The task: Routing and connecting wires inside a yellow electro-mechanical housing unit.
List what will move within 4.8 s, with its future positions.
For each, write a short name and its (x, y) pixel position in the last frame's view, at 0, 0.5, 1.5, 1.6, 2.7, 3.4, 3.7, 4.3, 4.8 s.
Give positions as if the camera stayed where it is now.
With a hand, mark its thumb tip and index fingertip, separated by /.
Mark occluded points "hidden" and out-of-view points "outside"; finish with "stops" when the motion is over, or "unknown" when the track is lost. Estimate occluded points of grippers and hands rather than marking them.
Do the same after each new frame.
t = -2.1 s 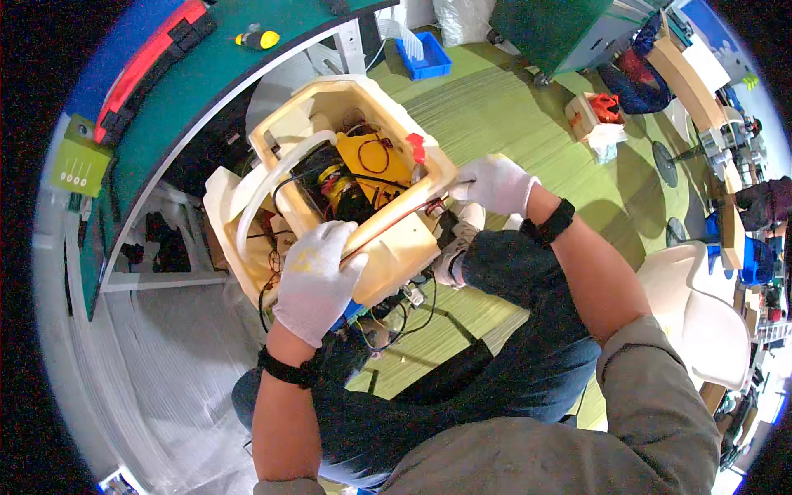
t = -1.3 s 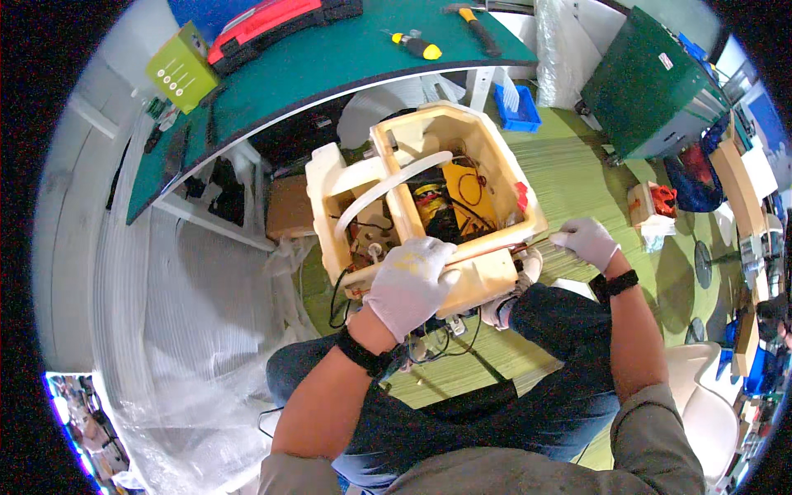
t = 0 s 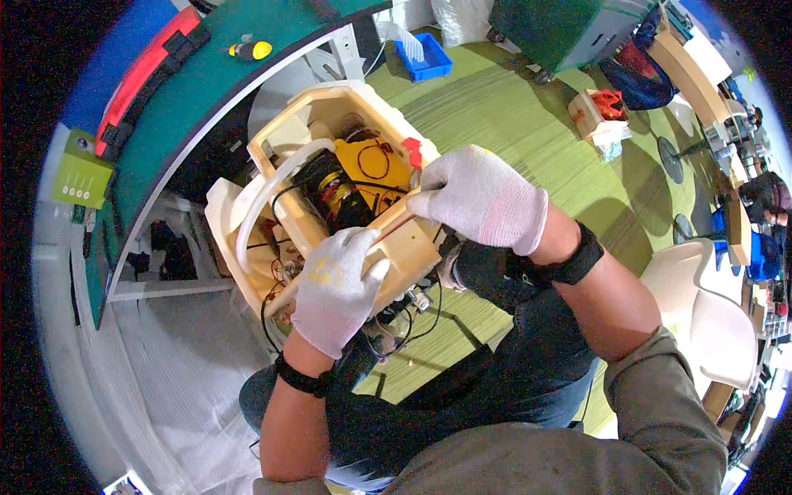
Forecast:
red and black wire pair: (394, 230) (392, 232) (381, 236) (378, 239) (361, 252) (372, 242) (371, 243) (385, 255) (383, 254)
left hand: (379, 262)/(371, 234) (371, 265)/(367, 252) (322, 210)/(311, 199) (310, 199)/(297, 187) (326, 299)/(318, 289) (331, 292)/(327, 277) (325, 287)/(324, 282) (346, 295)/(333, 286) (357, 276)/(341, 266)
right hand: (413, 201)/(430, 197) (396, 201)/(424, 197) (413, 172)/(440, 184) (419, 170)/(444, 181) (364, 165)/(403, 167) (352, 179)/(391, 178) (351, 180)/(386, 174) (365, 193)/(405, 196) (371, 193)/(415, 201)

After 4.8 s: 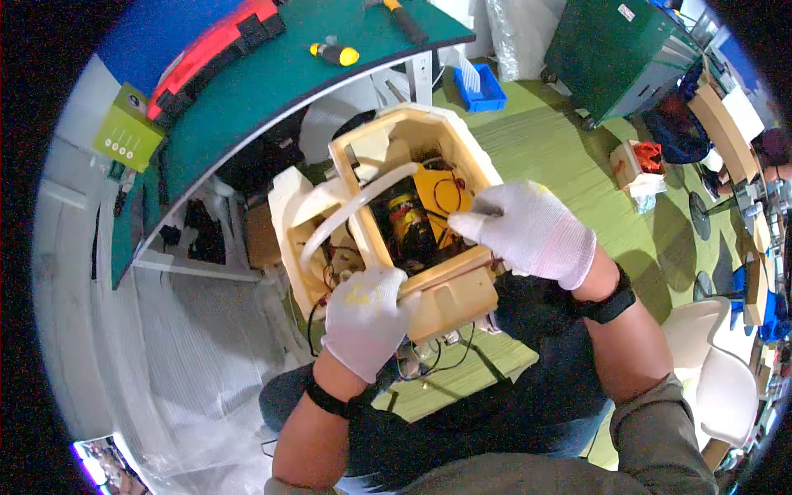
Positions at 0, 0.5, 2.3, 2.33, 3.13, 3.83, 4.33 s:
red and black wire pair: (448, 278) (449, 278) (445, 271) (448, 269) (452, 273) (477, 261) (474, 257)
black cable: (433, 214) (433, 214) (433, 214) (433, 214) (433, 214) (433, 214) (448, 226)
left hand: (415, 295)/(401, 282) (360, 224)/(346, 213) (325, 284)/(317, 284) (322, 285)/(315, 285) (303, 225)/(303, 214) (422, 206)/(415, 202) (433, 229)/(428, 224)
right hand: (453, 219)/(487, 234) (469, 193)/(490, 207) (454, 184)/(474, 194) (458, 183)/(476, 194) (475, 175)/(488, 187) (483, 173)/(497, 186) (490, 173)/(499, 184)

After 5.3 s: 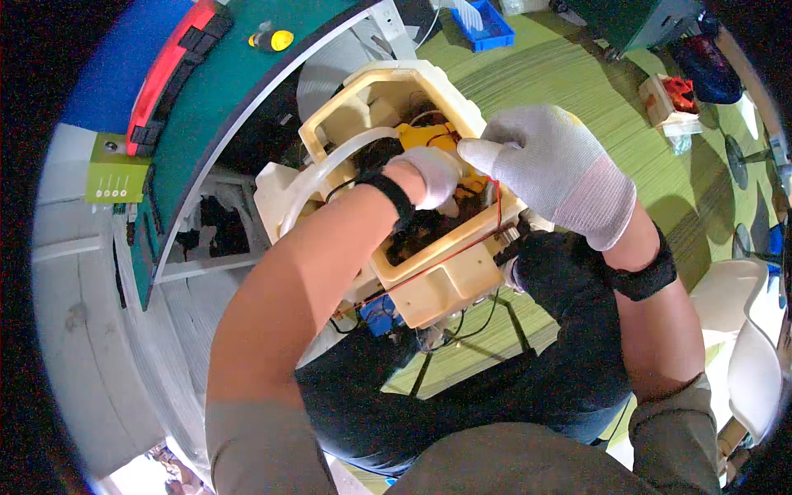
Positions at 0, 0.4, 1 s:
red and black wire pair: (450, 256) (451, 257) (431, 266)
black cable: (463, 188) (450, 200) (444, 187)
left hand: (448, 196)/(452, 173) (437, 184)/(439, 179) (428, 195)/(419, 193)

